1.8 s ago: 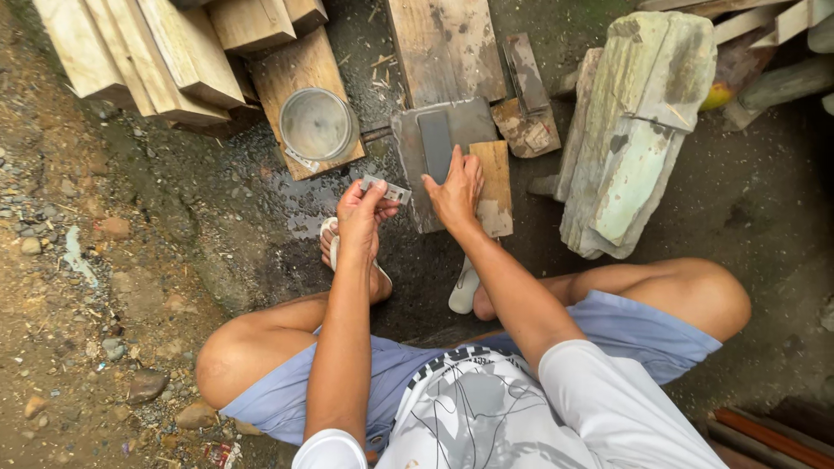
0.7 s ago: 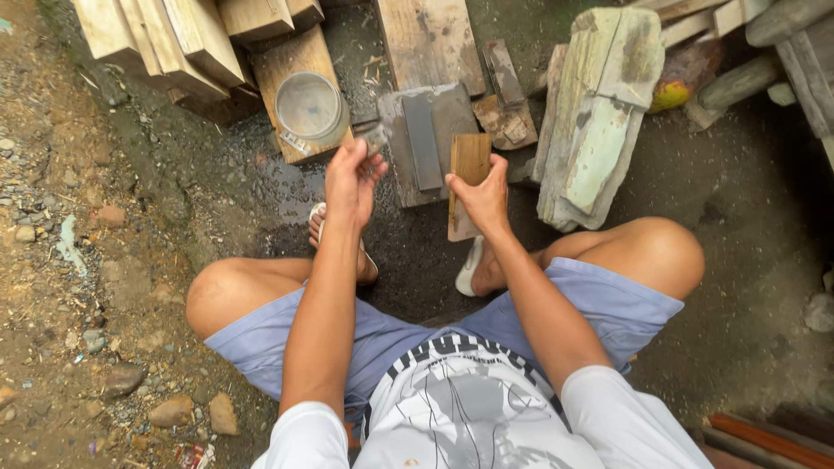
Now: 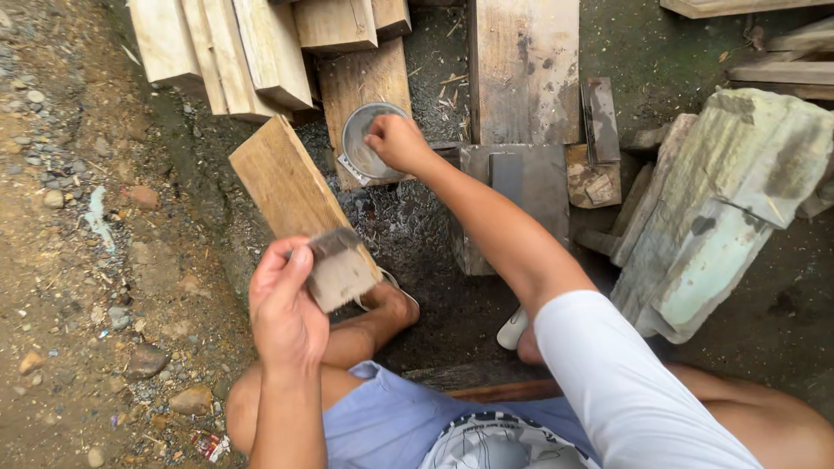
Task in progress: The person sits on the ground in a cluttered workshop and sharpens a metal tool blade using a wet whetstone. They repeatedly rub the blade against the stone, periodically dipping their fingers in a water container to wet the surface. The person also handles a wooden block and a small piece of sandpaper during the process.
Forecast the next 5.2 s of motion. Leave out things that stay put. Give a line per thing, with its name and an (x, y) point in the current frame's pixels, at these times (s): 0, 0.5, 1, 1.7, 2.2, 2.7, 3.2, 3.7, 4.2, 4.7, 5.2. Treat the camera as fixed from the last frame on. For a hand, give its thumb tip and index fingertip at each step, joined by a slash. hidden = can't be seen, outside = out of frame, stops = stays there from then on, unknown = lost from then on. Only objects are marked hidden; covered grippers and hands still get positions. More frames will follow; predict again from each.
small metal blade: (326, 246) (336, 254) (345, 258) (425, 266) (477, 274) (528, 310) (535, 297) (534, 298) (560, 309) (556, 312) (539, 292)
flat brown wooden block: (305, 208) (312, 208) (321, 227) (399, 219) (491, 270) (504, 315) (506, 316) (517, 335) (535, 345) (532, 347) (517, 344)
left hand: (307, 251)/(311, 243) (304, 263)/(308, 254) (325, 255)/(326, 249) (408, 268)/(408, 263) (463, 285)/(466, 276) (502, 300)/(505, 289) (516, 309)/(515, 300) (505, 301)/(507, 295) (544, 345)/(534, 304) (530, 327)/(526, 303) (509, 310)/(505, 288)
right hand: (369, 144)/(377, 142) (393, 169)/(413, 187) (479, 232)/(484, 180) (501, 281)/(488, 249) (507, 266)/(496, 243) (513, 325)/(503, 291) (532, 343)/(514, 300) (530, 332)/(516, 300) (559, 358)/(601, 305) (555, 352)/(598, 300) (538, 344)/(577, 291)

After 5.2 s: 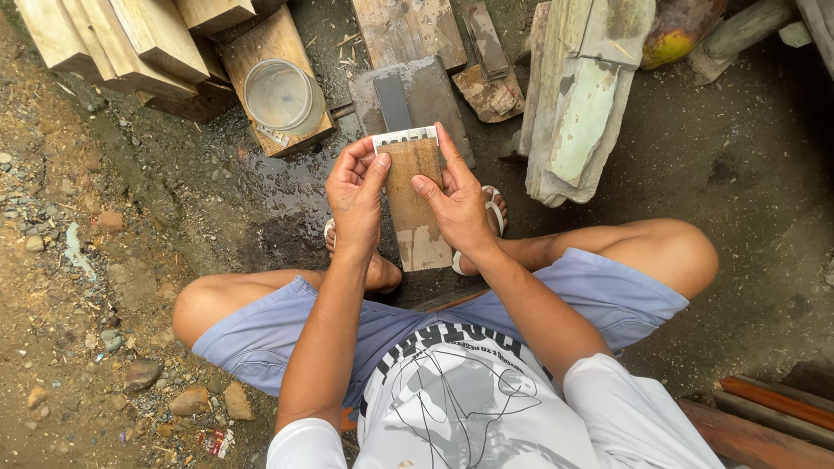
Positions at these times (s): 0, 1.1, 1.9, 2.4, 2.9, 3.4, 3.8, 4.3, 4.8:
small metal blade: (404, 135) (375, 107) (713, 1) (712, 3) (570, 102) (477, 136) (455, 115) (459, 138) hidden
flat brown wooden block: (416, 203) (578, 120) (601, 112) stops
narrow gray-brown sharpening strip: (479, 23) (479, 23) (508, 12) (516, 13) (467, 105) (449, 132) (446, 116) (442, 127) (449, 125)
left hand: (383, 159)/(377, 143) (371, 122)/(369, 116) (519, 54)/(518, 65) (523, 40)/(523, 52) (477, 142)/(475, 144) (459, 169)/(459, 175) (459, 172)/(462, 184) (463, 168)/(466, 173) (466, 174)/(466, 176)
right hand: (414, 183)/(439, 128) (587, 89)/(614, 71) (706, 7)/(694, 8) outside/(721, 2) (558, 110)/(556, 112) (479, 130)/(484, 125) (455, 124)/(453, 115) (455, 120)/(451, 111) (454, 104)/(450, 98)

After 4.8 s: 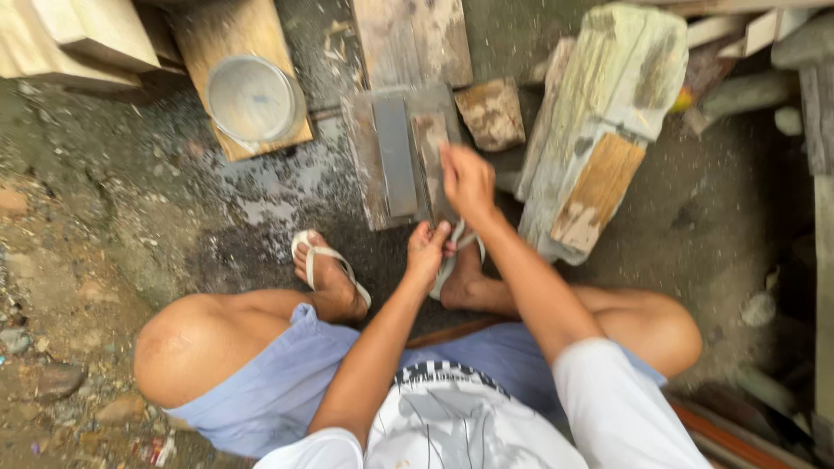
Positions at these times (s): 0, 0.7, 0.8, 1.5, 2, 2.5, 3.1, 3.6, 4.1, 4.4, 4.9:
narrow gray-brown sharpening strip: (434, 165) (436, 167) (433, 165) (444, 171) (438, 155) (437, 157) (440, 160) (439, 164) (436, 149) (440, 161) (435, 146)
right hand: (447, 159)/(443, 150) (451, 178)/(442, 166) (450, 160)/(445, 150) (455, 169)/(449, 161) (453, 156)/(451, 147) (452, 179)/(445, 164) (480, 209)/(475, 195) (468, 199)/(468, 184) (454, 156)/(455, 142) (455, 165)/(454, 152) (454, 154)/(450, 140)

